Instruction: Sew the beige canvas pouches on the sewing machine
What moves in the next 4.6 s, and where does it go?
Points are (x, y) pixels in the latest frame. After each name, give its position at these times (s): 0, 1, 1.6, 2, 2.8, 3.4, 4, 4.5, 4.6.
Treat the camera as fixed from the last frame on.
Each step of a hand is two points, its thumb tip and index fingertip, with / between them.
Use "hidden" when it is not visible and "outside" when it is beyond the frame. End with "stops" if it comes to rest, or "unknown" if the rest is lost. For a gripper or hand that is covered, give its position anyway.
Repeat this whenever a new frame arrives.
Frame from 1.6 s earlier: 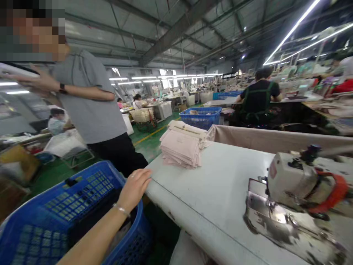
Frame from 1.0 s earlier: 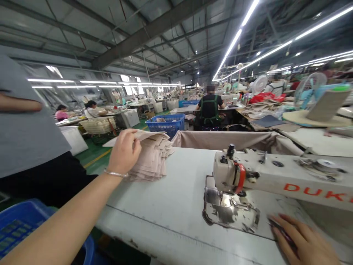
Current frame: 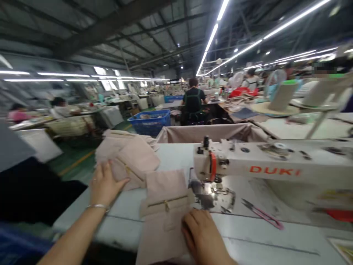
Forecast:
beige canvas zipper pouch: (164, 217) (165, 220) (167, 230) (183, 244) outside outside (176, 198) stops
beige canvas zipper pouch: (134, 162) (116, 145) stops
left hand: (128, 175)/(107, 161) (113, 138)/(112, 129) (181, 218)/(181, 210) (179, 223)/(180, 221) (182, 239)/(181, 234) (180, 219)/(179, 222) (200, 192)/(203, 189) (199, 198)/(207, 194) (200, 198)/(207, 192)
right hand: (186, 226)/(185, 227) (189, 239)/(181, 225) (195, 238)/(194, 219) (203, 226)/(202, 227) (211, 247)/(212, 261) (191, 259)/(177, 259) (207, 209)/(202, 205) stops

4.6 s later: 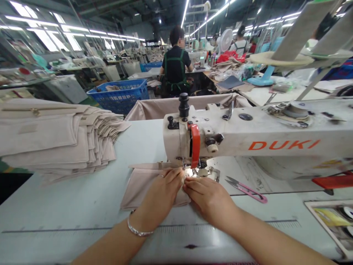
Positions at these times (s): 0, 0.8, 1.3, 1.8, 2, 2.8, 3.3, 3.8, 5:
beige canvas zipper pouch: (150, 186) (151, 186) (151, 185) (151, 184) (154, 184) (155, 177) stops
pink thread snips: (248, 191) (248, 191) (248, 191) (248, 191) (248, 191) (248, 191) (248, 191) (239, 182) hidden
left hand: (180, 184)/(189, 176) (183, 184)/(190, 176) (184, 194)/(188, 175) (175, 194)/(188, 179) (175, 182)/(185, 174) (181, 197)/(190, 190) (179, 193)/(185, 194) (176, 191)/(185, 181) (179, 186)/(186, 180)
right hand: (189, 194)/(181, 190) (191, 194)/(182, 191) (196, 199)/(184, 192) (197, 180)/(200, 179) (197, 202)/(188, 198) (201, 204)/(189, 205) (207, 196)/(200, 196) (237, 186)/(233, 185) (196, 185)/(185, 182)

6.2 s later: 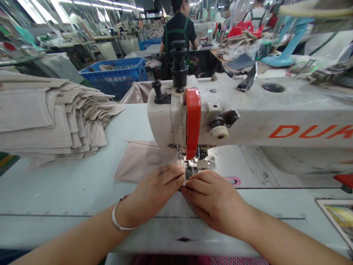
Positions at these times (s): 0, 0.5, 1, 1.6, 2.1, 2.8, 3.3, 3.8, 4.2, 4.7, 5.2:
beige canvas zipper pouch: (149, 163) (150, 161) (149, 157) (145, 144) (145, 143) (157, 213) (160, 206) (156, 200) (163, 203) stops
left hand: (177, 185)/(188, 177) (179, 185)/(187, 181) (176, 180)/(183, 177) (177, 160)/(181, 161) (172, 157)/(182, 157) (170, 180)/(182, 180) (161, 186)/(158, 167) unknown
right hand: (190, 200)/(181, 195) (195, 192)/(186, 189) (194, 192)/(180, 180) (192, 186)/(183, 174) (192, 186)/(182, 176) (192, 191)/(178, 179) (194, 194)/(179, 183) (181, 241)/(179, 229) (195, 262)/(189, 258) outside/(190, 263) outside/(191, 264)

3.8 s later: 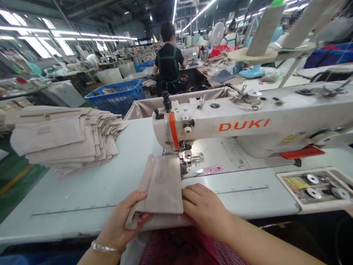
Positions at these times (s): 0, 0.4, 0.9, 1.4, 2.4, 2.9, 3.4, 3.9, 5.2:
beige canvas zipper pouch: (161, 187) (166, 187) (166, 187) (166, 187) (165, 187) (164, 178) (164, 170) (160, 160) (157, 145)
right hand: (181, 213)/(179, 206) (191, 222)/(187, 223) (194, 225)/(188, 223) (194, 226)/(188, 224) (193, 223)/(186, 218) (188, 214)/(182, 216) (184, 198)/(178, 195) (183, 185)/(177, 181) (185, 170)/(181, 164)

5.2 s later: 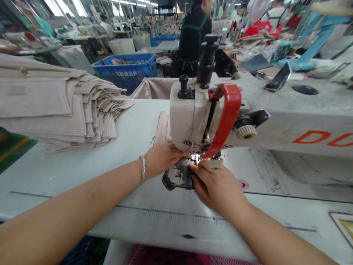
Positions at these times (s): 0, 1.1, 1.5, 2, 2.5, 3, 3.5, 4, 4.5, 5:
beige canvas zipper pouch: (164, 136) (165, 177) (160, 179) (155, 177) (157, 179) (156, 180) (156, 179) (154, 178) (154, 165) (158, 149)
right hand: (196, 176)/(191, 166) (194, 184)/(186, 176) (192, 190)/(185, 183) (193, 198)/(189, 193) (195, 199)/(191, 195) (195, 198)/(187, 187) (196, 196)/(191, 190) (197, 188)/(188, 179) (201, 179)/(192, 173) (207, 170)/(205, 170)

